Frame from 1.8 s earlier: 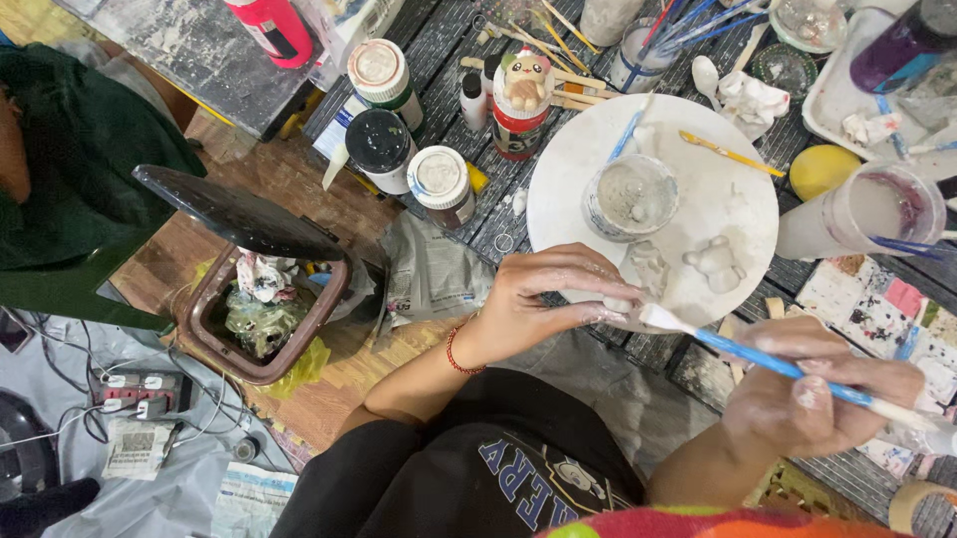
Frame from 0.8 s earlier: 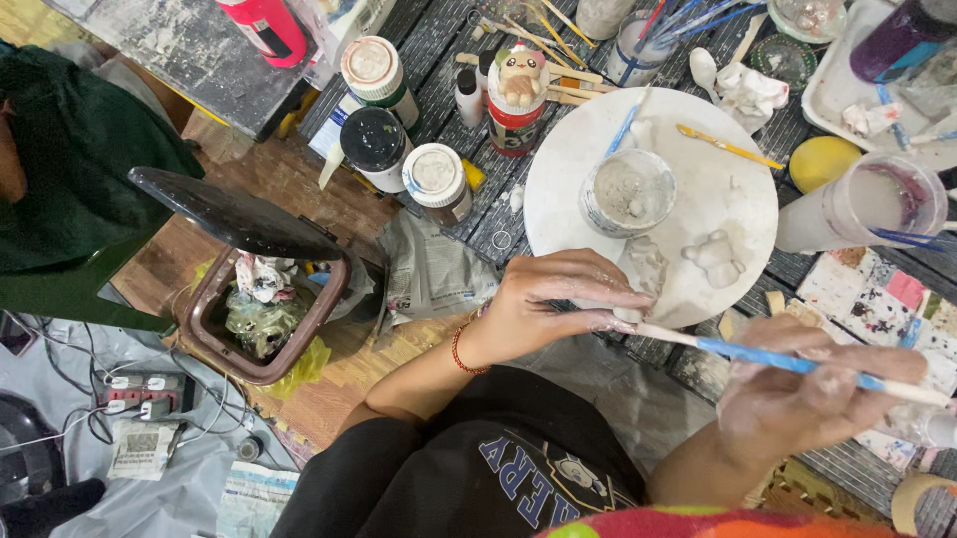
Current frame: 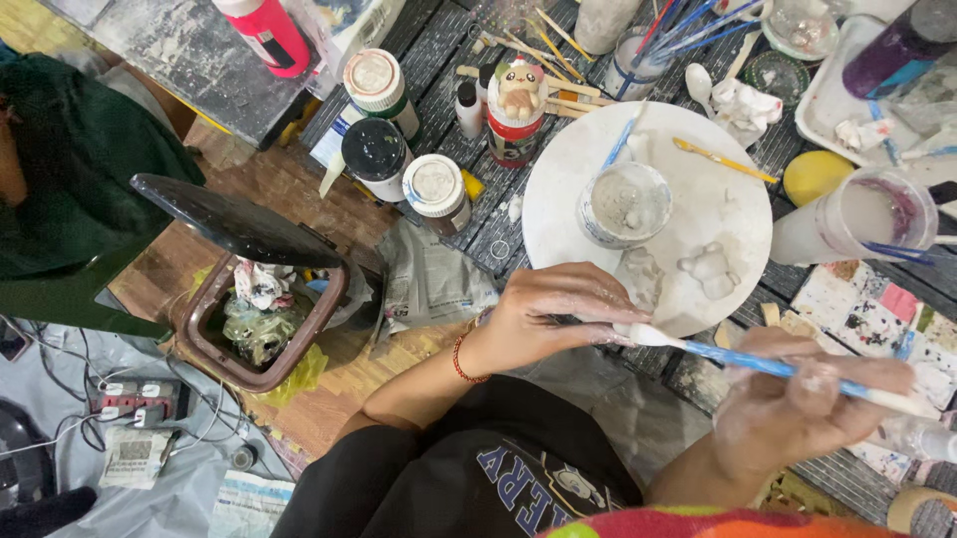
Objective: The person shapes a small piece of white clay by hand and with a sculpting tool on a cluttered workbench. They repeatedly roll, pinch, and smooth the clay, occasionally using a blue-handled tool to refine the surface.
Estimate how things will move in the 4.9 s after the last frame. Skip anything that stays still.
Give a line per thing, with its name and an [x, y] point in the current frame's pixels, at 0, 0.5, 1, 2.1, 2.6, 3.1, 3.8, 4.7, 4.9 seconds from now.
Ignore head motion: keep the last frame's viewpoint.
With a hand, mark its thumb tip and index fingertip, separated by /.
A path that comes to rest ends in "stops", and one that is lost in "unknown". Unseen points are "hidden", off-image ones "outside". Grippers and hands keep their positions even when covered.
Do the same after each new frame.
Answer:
blue-handled sculpting tool with white paddle tip: [770, 366] [803, 346] outside [840, 416] [827, 414] [813, 422] [812, 404] [798, 250] [761, 243]
small oval piece of white clay: [625, 327] [615, 304] [664, 274] [681, 332] [673, 338] [667, 344] [664, 347] [647, 295] [646, 280]
left hand: [611, 343]/[633, 312] [600, 316]/[620, 287] [651, 293]/[671, 259] [663, 349]/[686, 313] [660, 355]/[682, 320] [654, 360]/[677, 326] [654, 361]/[676, 330] [640, 308]/[652, 283] [632, 303]/[646, 272]
right hand: [822, 370]/[835, 362] [842, 341]/[852, 352] [956, 248]/outside [816, 397]/[870, 375] [890, 438]/[956, 438] [874, 446]/[887, 429] [876, 434]/[867, 421] [800, 263]/[802, 263] [759, 271]/[760, 256]

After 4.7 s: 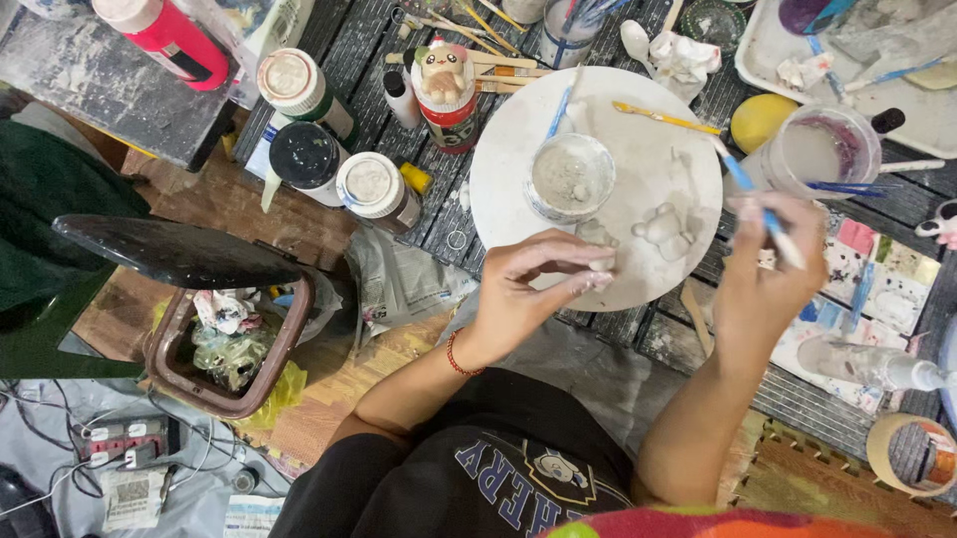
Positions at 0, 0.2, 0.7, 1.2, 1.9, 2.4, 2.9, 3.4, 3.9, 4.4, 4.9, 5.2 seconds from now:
blue-handled sculpting tool with white paddle tip: [752, 194] [715, 192] [674, 189] [663, 181] [737, 215] [686, 302] [681, 306] [682, 300] [728, 189] [667, 187] stops
small oval piece of white clay: [601, 265] [599, 249] [607, 263] [601, 259] [612, 286] [618, 287] [616, 283] [617, 284] [603, 276] [573, 254] [570, 261] [610, 289]
white clay animal figure: [664, 232] [664, 232] [664, 232] [664, 232] [664, 232] [664, 232] [664, 232] [664, 232] [664, 232] [651, 243] [650, 250] [651, 274]
left hand: [596, 278]/[604, 252] [588, 275]/[597, 241] [596, 283]/[607, 246] [593, 275]/[604, 246] [605, 300]/[610, 274] [610, 303]/[614, 272] [611, 301]/[615, 268] [612, 303]/[617, 268] [602, 297]/[604, 262] [564, 266]/[575, 241] [567, 275]/[573, 248] [597, 306]/[606, 272]
right hand: [755, 208]/[758, 208] [716, 222]/[715, 206] [677, 282]/[657, 203] [682, 267]/[659, 199] [739, 242]/[751, 243] [683, 316]/[696, 314] [670, 318]/[681, 315] [667, 318]/[677, 315] [735, 224]/[735, 212] [672, 288]/[635, 214] [649, 291]/[654, 230] [625, 302]/[674, 255]

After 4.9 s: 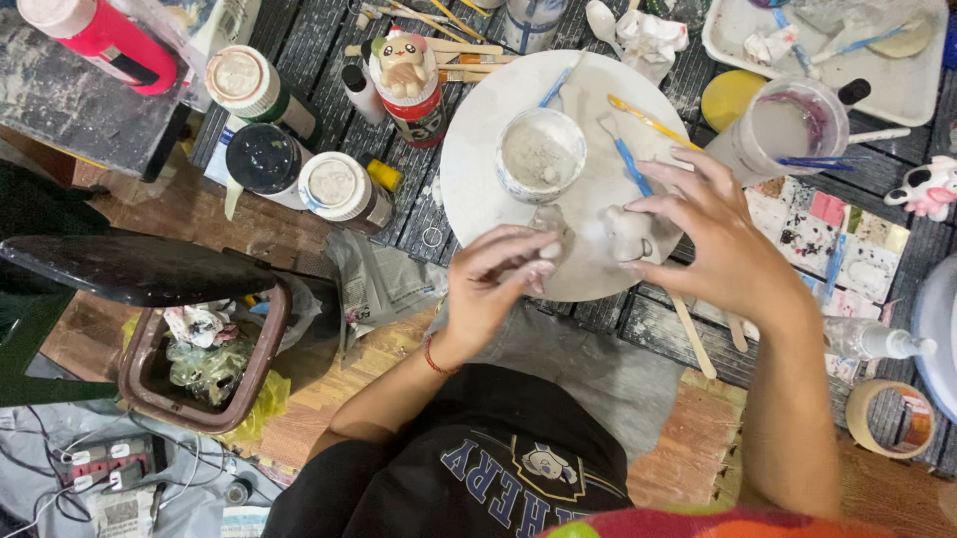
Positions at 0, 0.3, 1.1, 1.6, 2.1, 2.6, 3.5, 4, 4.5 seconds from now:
small oval piece of white clay: [550, 250] [591, 276] [594, 277] [589, 265] [591, 261] [589, 260] [588, 257] [580, 256] hidden
white clay animal figure: [630, 235] [630, 261] [625, 267] [618, 258] [622, 255] [625, 249] [617, 254] [608, 259] [638, 277]
left hand: [548, 263]/[552, 236] [579, 294]/[586, 260] [588, 301]/[598, 260] [585, 282]/[585, 257] [581, 276]/[588, 251] [587, 288]/[587, 238] [577, 278]/[583, 239] [573, 272]/[579, 243] [566, 295]/[579, 206]
right hand: [631, 275]/[633, 213] [607, 289]/[653, 238] [598, 286]/[649, 257] [595, 278]/[642, 251] [597, 276]/[642, 240] [596, 278]/[644, 234] [603, 276]/[639, 230] [592, 275]/[630, 243] [629, 309]/[648, 229]

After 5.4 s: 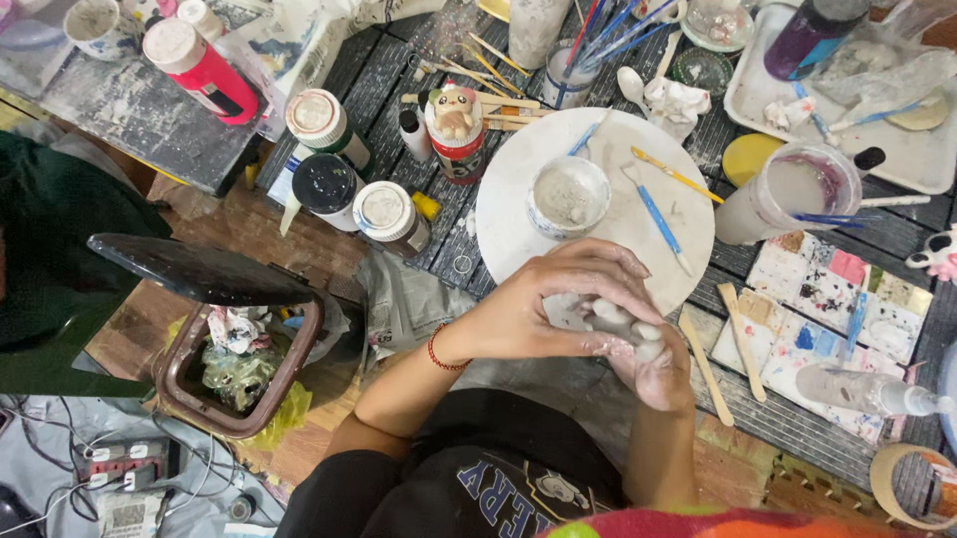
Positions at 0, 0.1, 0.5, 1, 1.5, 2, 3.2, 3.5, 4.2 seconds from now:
blue-handled sculpting tool with white paddle tip: [658, 218] [658, 218] [658, 218] [658, 218] [658, 218] [658, 218] [733, 233] [759, 342] [714, 356]
white clay animal figure: [628, 324] [627, 325] [623, 327] [623, 319] [615, 317] [600, 366] [610, 291] [618, 309] [607, 302]
left hand: [615, 360]/[639, 322] [617, 358]/[638, 320] [615, 359]/[639, 319] [621, 365]/[651, 299] [599, 364]/[630, 308] [564, 392]/[630, 340] [601, 326]/[607, 257] [612, 351]/[617, 294] [606, 337]/[611, 287]
right hand: [667, 362]/[630, 322] [667, 361]/[633, 323] [667, 359]/[631, 329] [676, 331]/[612, 293] [662, 323]/[605, 299] [650, 347]/[565, 353] [739, 275]/[751, 270] [800, 361]/[797, 348] [754, 385]/[772, 379]

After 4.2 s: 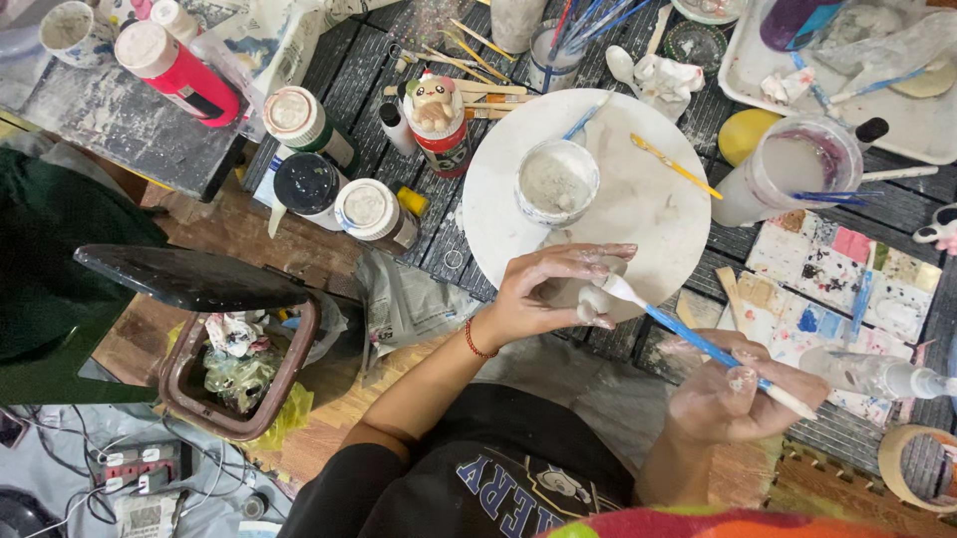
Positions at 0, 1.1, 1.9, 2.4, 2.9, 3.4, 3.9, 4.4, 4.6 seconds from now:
blue-handled sculpting tool with white paddle tip: [706, 347] [702, 352] [689, 383] [665, 380] [691, 377] [735, 342] [740, 311] [713, 358] [705, 361]
left hand: [598, 328]/[600, 277] [598, 328]/[606, 279] [603, 324]/[608, 275] [605, 322]/[608, 274] [607, 316]/[618, 276] [602, 321]/[599, 247] [587, 321]/[602, 246] [584, 323]/[615, 248] [577, 328]/[611, 254]
right hand: [752, 372]/[772, 364] [742, 381]/[767, 372] [722, 406]/[745, 399] [664, 395]/[666, 395] [706, 389]/[698, 387] [784, 355]/[772, 350] [782, 319]/[766, 318] [743, 362]/[754, 356] [732, 357]/[752, 361]

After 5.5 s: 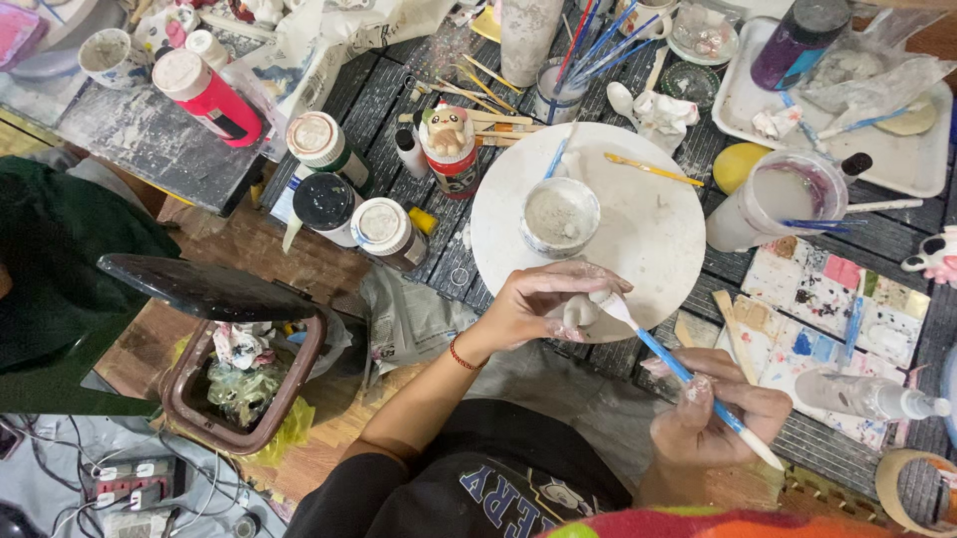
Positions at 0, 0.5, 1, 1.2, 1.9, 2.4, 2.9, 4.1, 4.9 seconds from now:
blue-handled sculpting tool with white paddle tip: [688, 378] [700, 391] [686, 384] [687, 385] [682, 391] [679, 390] [675, 389] [668, 394] [684, 398]
white clay animal figure: [585, 308] [590, 306] [590, 303] [590, 302] [594, 302] [593, 300] [594, 305] [596, 285] [597, 283]
left hand: [576, 344]/[604, 287] [580, 344]/[605, 283] [583, 343]/[608, 280] [581, 334]/[603, 278] [585, 341]/[603, 282] [585, 340]/[602, 282] [588, 342]/[607, 283] [603, 316]/[599, 254] [605, 315]/[619, 284]
right hand: [699, 388]/[730, 386] [693, 403]/[706, 399] [685, 385]/[703, 381] [678, 399]/[694, 405] [674, 398]/[690, 424] [677, 396]/[701, 399] [678, 389]/[708, 392] [663, 396]/[677, 404] [687, 400]/[689, 408]

